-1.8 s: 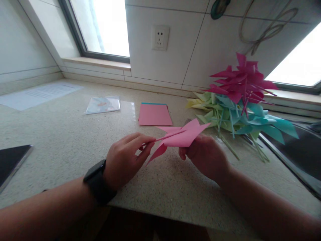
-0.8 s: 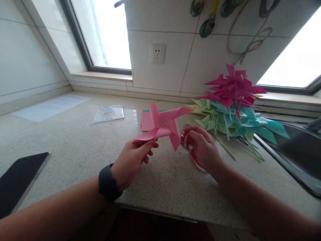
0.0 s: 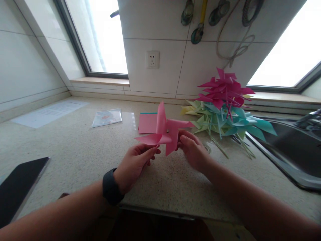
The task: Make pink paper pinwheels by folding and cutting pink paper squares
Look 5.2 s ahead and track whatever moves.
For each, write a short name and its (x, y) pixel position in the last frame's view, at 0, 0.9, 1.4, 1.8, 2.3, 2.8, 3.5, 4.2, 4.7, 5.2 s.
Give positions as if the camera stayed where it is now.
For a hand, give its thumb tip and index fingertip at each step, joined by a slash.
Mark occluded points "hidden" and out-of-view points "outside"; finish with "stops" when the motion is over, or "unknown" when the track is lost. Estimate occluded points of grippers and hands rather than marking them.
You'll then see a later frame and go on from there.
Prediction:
light pink paper pinwheel: (167, 131) (176, 140) (175, 140) (179, 136) (164, 124) (147, 117) (175, 103) (206, 102) (228, 101) (239, 97)
left hand: (159, 147)/(160, 149) (164, 159)/(163, 160) (170, 161)/(169, 165) (169, 163)/(170, 164) (165, 157)/(166, 157) (156, 146)/(158, 145) (159, 167)/(166, 162) (164, 172)/(165, 163) (159, 166)/(165, 164) (158, 165)/(165, 163)
right hand: (178, 136)/(173, 136) (177, 139)/(178, 136) (177, 138)/(178, 137) (180, 133)/(182, 133) (190, 124)/(177, 135) (158, 161)/(157, 162) (175, 141)/(175, 143) unknown

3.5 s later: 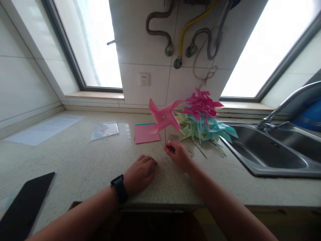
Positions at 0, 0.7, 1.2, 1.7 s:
light pink paper pinwheel: (164, 117) (187, 115) (203, 114) (212, 110)

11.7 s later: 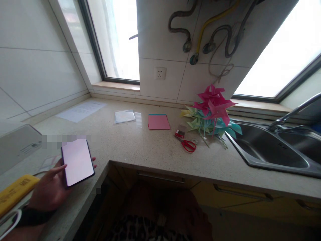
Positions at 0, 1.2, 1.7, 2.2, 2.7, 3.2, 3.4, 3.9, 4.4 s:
black smartphone: hidden (80, 162) (81, 163) (78, 167) (80, 171) (81, 171) (81, 170) (80, 170) (78, 172)

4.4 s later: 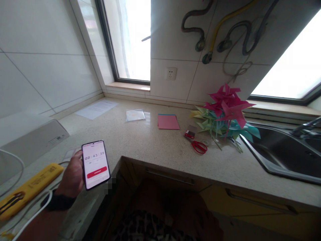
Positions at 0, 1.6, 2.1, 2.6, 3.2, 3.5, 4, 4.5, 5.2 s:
pink paper square: (169, 123) (169, 123) (169, 123) (169, 123) (166, 122) (165, 122) (163, 144) (172, 157) (166, 167)
left hand: (91, 153)/(97, 149) (90, 154)/(81, 151) (152, 172)/(152, 158) (159, 160)/(161, 151) (159, 159)/(162, 152) (158, 158)/(162, 152) (152, 151)/(156, 156) (159, 164)/(158, 185) (162, 168)/(169, 167)
right hand: (199, 218)/(197, 211) (199, 221)/(197, 212) (190, 216)/(186, 210) (180, 151)/(177, 147) (165, 130)/(166, 125) (165, 130)/(166, 126) (180, 157)/(175, 154) (190, 176)/(184, 173) (187, 182)/(179, 182)

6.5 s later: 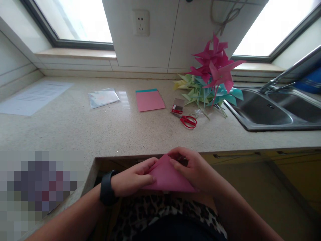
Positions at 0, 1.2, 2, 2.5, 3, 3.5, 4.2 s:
pink paper square: (168, 176) (157, 162) stops
left hand: (158, 181)/(165, 170) (155, 163)/(156, 157) stops
right hand: (171, 161)/(166, 157) (170, 150)/(167, 156) stops

